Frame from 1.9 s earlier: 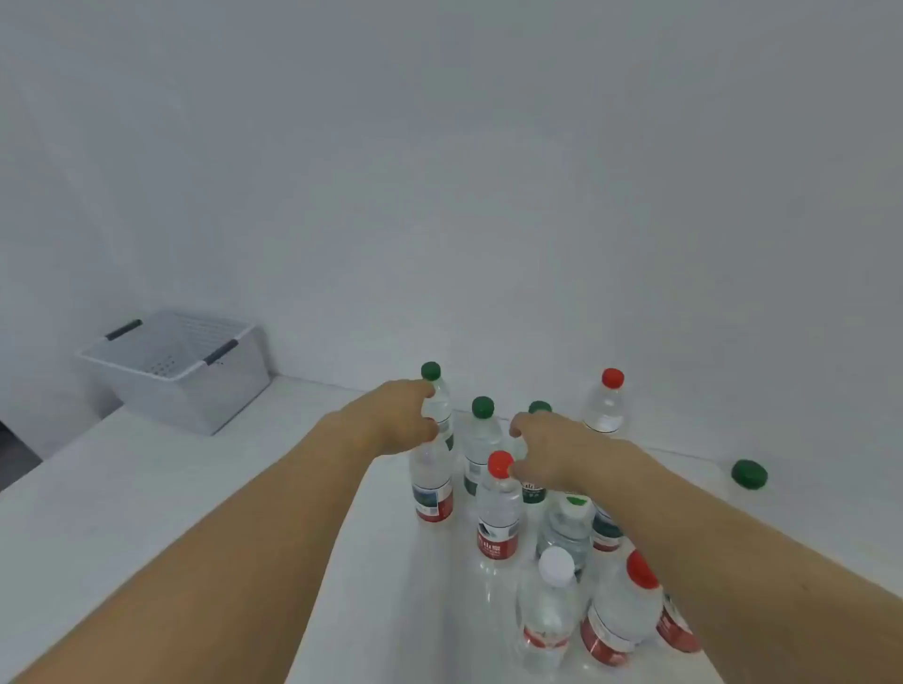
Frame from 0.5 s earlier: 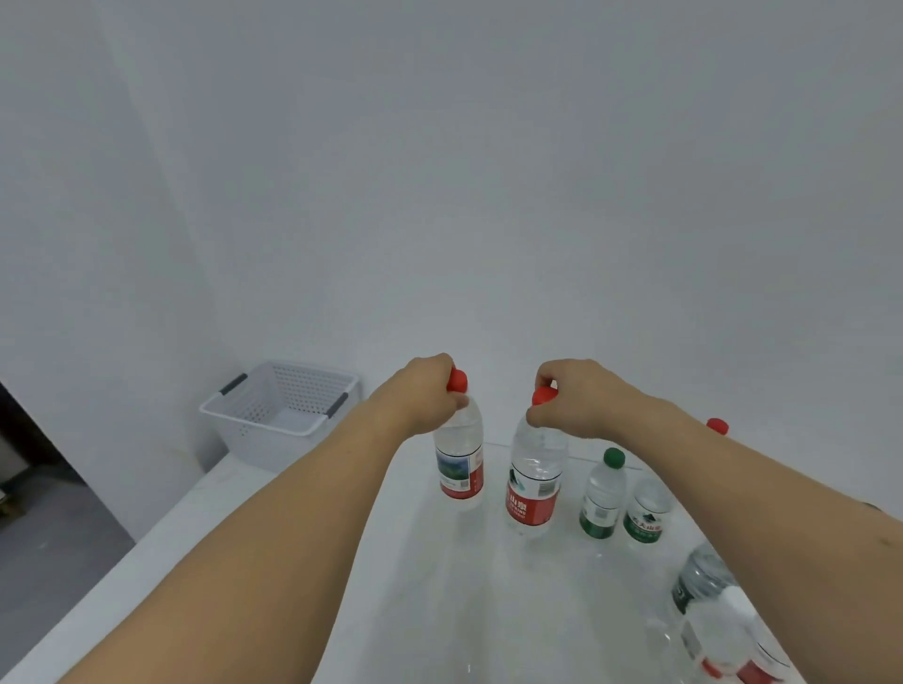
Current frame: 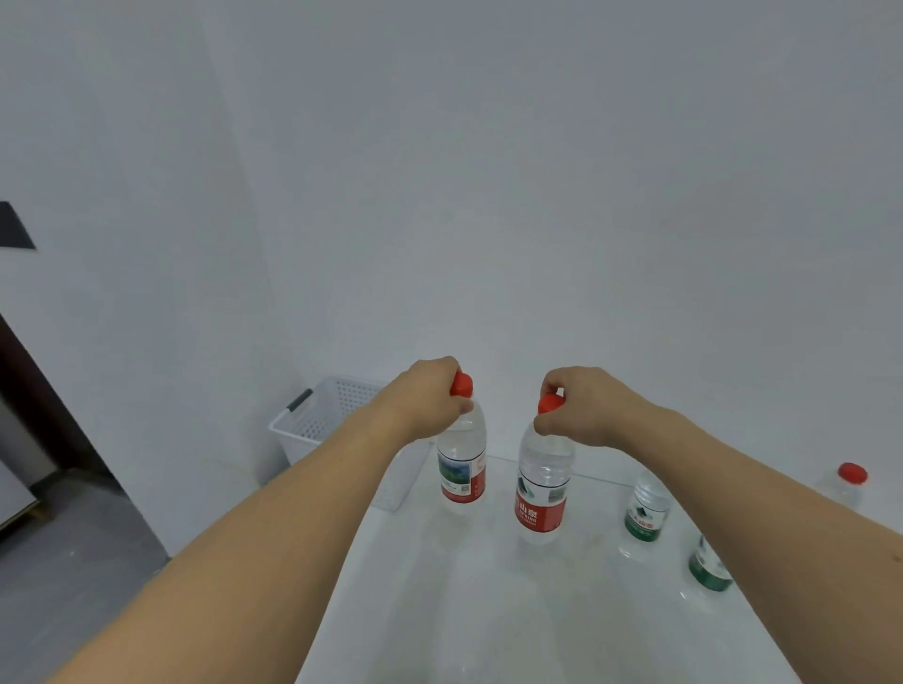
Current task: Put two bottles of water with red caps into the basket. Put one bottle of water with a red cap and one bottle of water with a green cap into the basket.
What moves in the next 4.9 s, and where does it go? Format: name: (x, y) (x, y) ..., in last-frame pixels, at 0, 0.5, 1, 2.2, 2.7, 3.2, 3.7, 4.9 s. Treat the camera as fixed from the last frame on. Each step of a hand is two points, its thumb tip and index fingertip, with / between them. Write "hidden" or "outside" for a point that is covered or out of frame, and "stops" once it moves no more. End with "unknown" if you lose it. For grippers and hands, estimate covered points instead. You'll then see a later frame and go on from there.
red-capped water bottle: (461, 448) (326, 413) (304, 382) (328, 400) stops
red-capped water bottle: (545, 472) (393, 420) (345, 384) (353, 405) stops
left hand: (468, 397)/(457, 383) (329, 364)/(322, 355) (303, 349)/(298, 342) (333, 375)/(329, 369) (331, 359)/(330, 344) (376, 329)/(374, 304) (468, 341)/(463, 309) (853, 415)/(821, 375)
right hand: (533, 423)/(540, 404) (385, 380)/(394, 369) (339, 357)/(344, 349) (345, 382)/(350, 377) (345, 373)/(366, 355) (413, 353)/(431, 321) (523, 373)/(538, 337) outside

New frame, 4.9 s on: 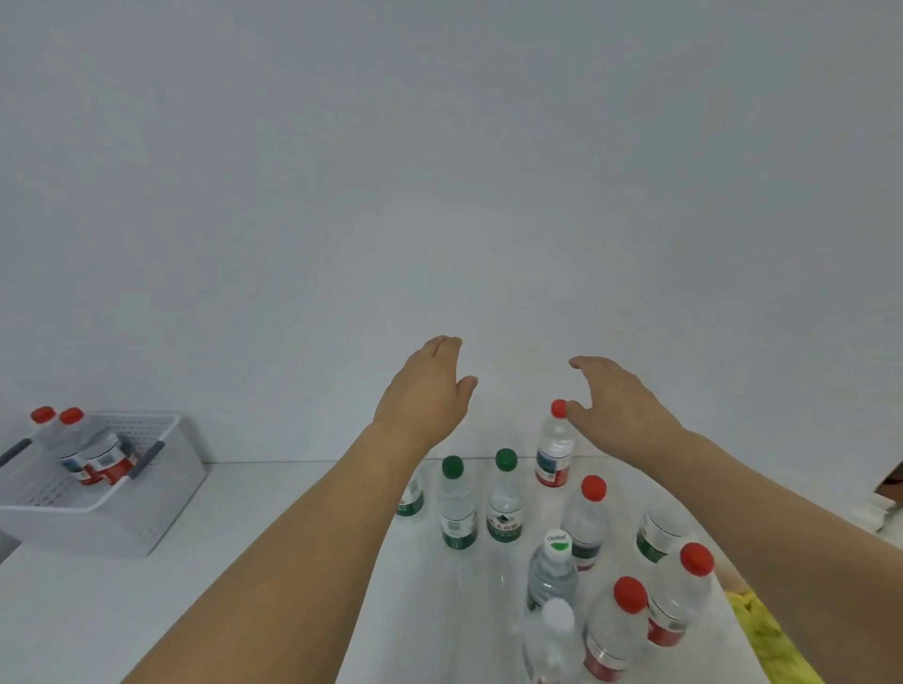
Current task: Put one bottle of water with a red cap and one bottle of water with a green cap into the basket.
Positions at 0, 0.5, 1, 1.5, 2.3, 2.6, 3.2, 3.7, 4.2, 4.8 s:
red-capped water bottle: (555, 447) (555, 447) (564, 453) (566, 426) (381, 339) (289, 351) (56, 373) outside (2, 406) (94, 444)
green-capped water bottle: (663, 527) (663, 527) (664, 527) (629, 412) (478, 354) (391, 369) (171, 384) (13, 387) (63, 410) (140, 440)
left hand: (470, 371)/(454, 333) (584, 416)/(568, 386) (573, 417)/(558, 409) (574, 388)/(552, 385) (376, 273)/(354, 273) (276, 282)/(252, 280) (19, 305)/(1, 301) outside outside (86, 414)/(80, 410)
right hand: (570, 401)/(573, 357) (686, 457)/(686, 443) (672, 486)/(670, 473) (632, 389)/(648, 378) (462, 293)/(465, 282) (357, 309)/(362, 297) (113, 330)/(125, 316) outside (28, 378)/(35, 365) (117, 411)/(123, 405)

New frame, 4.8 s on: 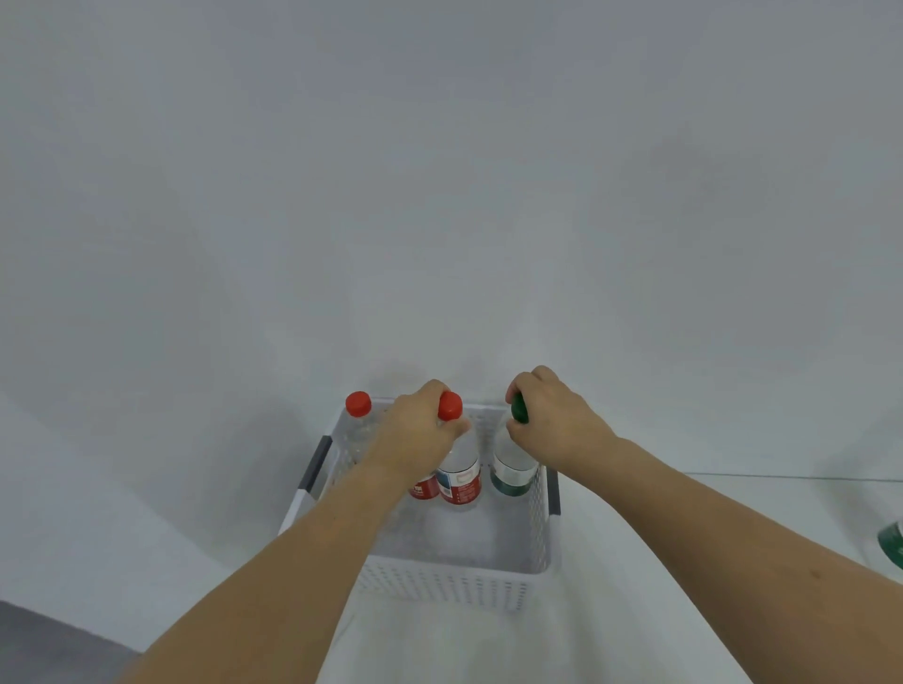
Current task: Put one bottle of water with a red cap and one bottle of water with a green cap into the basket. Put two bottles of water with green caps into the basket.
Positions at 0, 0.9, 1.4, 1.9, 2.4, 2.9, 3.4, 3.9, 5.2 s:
green-capped water bottle: outside outside outside outside outside outside outside outside (421, 446)
green-capped water bottle: outside outside outside outside outside outside outside outside (538, 464)
left hand: (466, 413)/(451, 407) (479, 426)/(466, 400) (554, 361)/(536, 305) outside/(873, 263) outside outside outside outside (435, 363)/(406, 365)
right hand: (513, 412)/(512, 400) (504, 431)/(511, 389) (625, 391)/(638, 316) outside outside outside outside outside (549, 403)/(568, 387)

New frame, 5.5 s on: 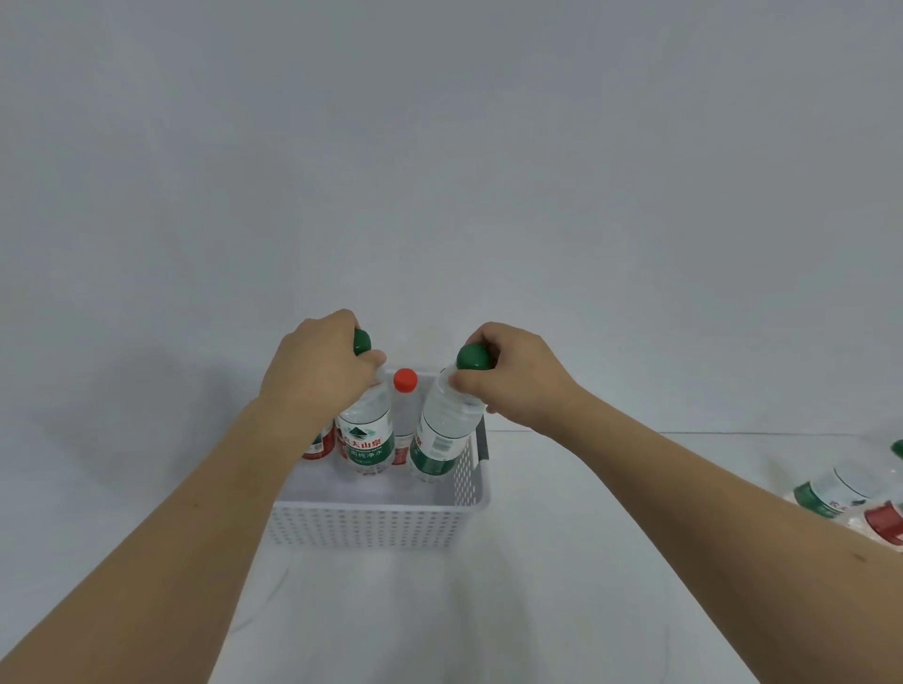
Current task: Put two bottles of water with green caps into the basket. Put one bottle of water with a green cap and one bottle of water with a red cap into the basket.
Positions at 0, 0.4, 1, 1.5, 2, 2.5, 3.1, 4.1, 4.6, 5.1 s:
green-capped water bottle: (365, 410) (321, 432) (297, 451) (292, 452) (298, 444) stops
green-capped water bottle: (449, 416) (392, 436) (343, 451) (339, 451) (346, 446) stops
green-capped water bottle: (844, 485) (844, 485) (844, 485) (844, 485) (844, 485) (844, 485) (844, 485) (889, 462) (858, 382) (683, 342)
red-capped water bottle: outside outside outside outside outside outside outside outside (872, 408) (710, 371)
left hand: (379, 345)/(354, 345) (336, 378)/(320, 372) (312, 411)/(297, 400) (297, 420)/(292, 404) (354, 336)/(342, 322) (631, 343)/(615, 306) outside outside outside/(880, 324) (726, 271)/(676, 266)
right hand: (455, 376)/(466, 364) (399, 407)/(406, 393) (345, 428)/(353, 417) (333, 432)/(343, 415) (393, 398)/(403, 360) (670, 397)/(688, 346) outside outside outside (766, 334)/(781, 321)

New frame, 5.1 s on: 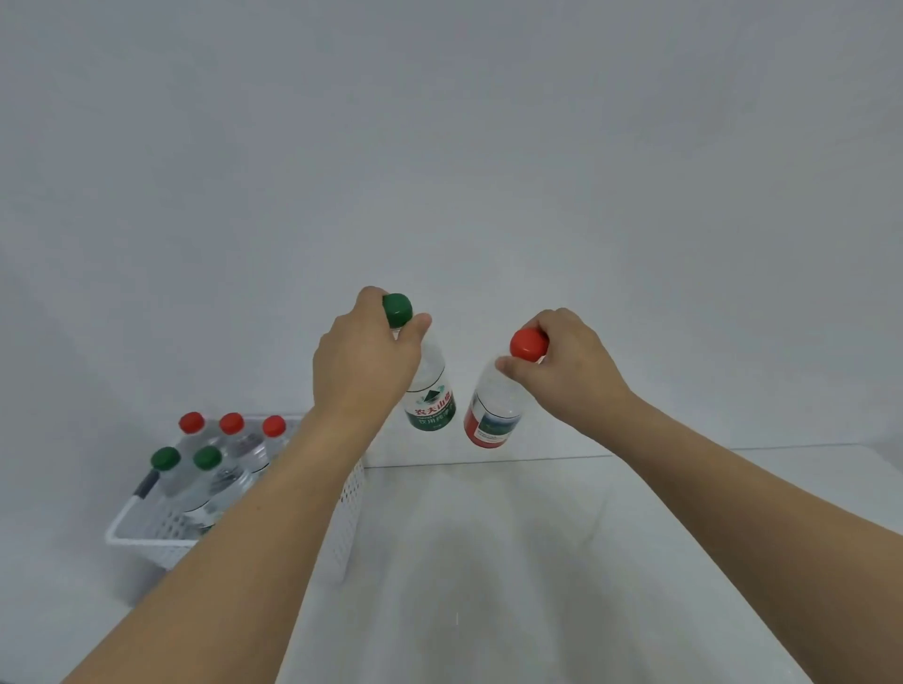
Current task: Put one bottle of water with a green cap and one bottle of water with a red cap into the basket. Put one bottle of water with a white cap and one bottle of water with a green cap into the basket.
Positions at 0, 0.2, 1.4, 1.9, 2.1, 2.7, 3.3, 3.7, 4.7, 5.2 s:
green-capped water bottle: (422, 374) (308, 385) (265, 492) stops
red-capped water bottle: (501, 395) (392, 394) (304, 491) stops
white-capped water bottle with red label: outside outside outside outside outside outside outside outside (650, 521) (480, 467)
water bottle with white-and-green cap and dark green label: outside outside outside outside outside outside outside outside (761, 516) (589, 485)
left hand: (421, 306)/(391, 306) (299, 311)/(271, 312) (274, 464)/(257, 458) (267, 440)/(259, 424) (294, 418)/(286, 394) (522, 430)/(495, 393) outside/(842, 487) outside (730, 485)/(690, 489) (492, 417)/(456, 429)
right hand: (498, 356)/(521, 342) (381, 354)/(404, 338) (288, 470)/(299, 454) (284, 467)/(303, 431) (332, 439)/(348, 389) (602, 427)/(593, 375) (892, 493)/(850, 462) outside (795, 489)/(820, 466) (599, 440)/(625, 424)

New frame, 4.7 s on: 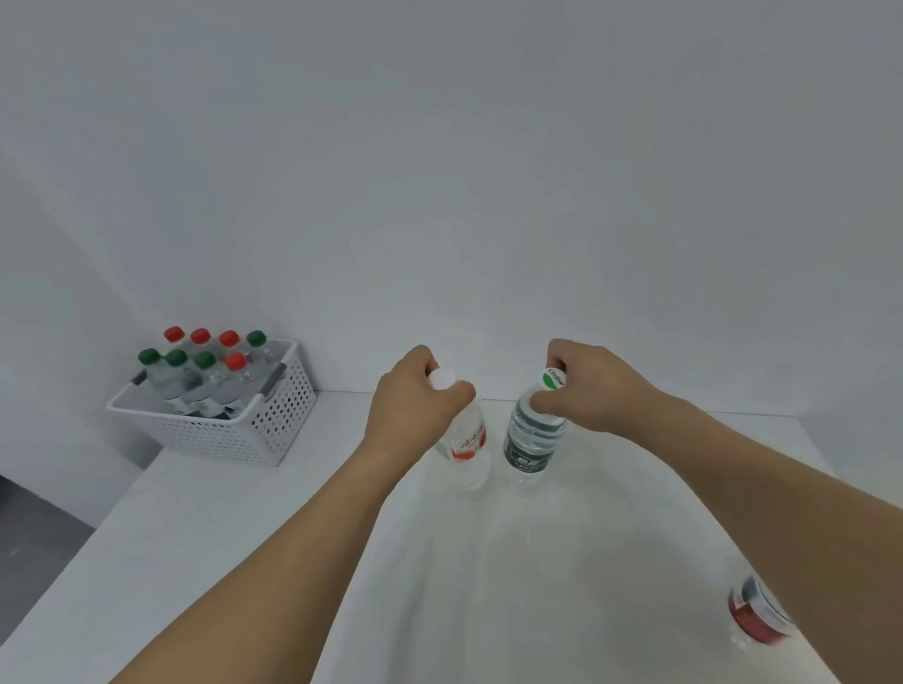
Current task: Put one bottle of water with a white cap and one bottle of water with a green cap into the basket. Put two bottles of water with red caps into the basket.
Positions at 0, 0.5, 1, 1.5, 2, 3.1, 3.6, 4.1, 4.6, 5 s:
white-capped water bottle with red label: (460, 427) (278, 362) (113, 337) (40, 347) (84, 361) (120, 385) stops
water bottle with white-and-green cap and dark green label: (535, 429) (389, 383) (240, 360) (134, 360) (147, 378) (176, 393) (163, 391) stops
left hand: (463, 386)/(434, 387) (286, 315)/(261, 321) (124, 291)/(102, 299) (58, 311)/(41, 318) (111, 335)/(89, 339) (134, 380)/(128, 375) (141, 381)/(135, 371) (139, 324)/(141, 312) (237, 313)/(233, 276) (325, 314)/(314, 271)
right hand: (535, 400)/(560, 384) (368, 341)/(395, 332) (210, 323)/(236, 316) (113, 330)/(127, 322) (126, 363)/(133, 353) (162, 392)/(175, 379) (154, 393)/(169, 376) (177, 347)/(199, 323) (285, 331)/(311, 283) (386, 327)/(408, 274)

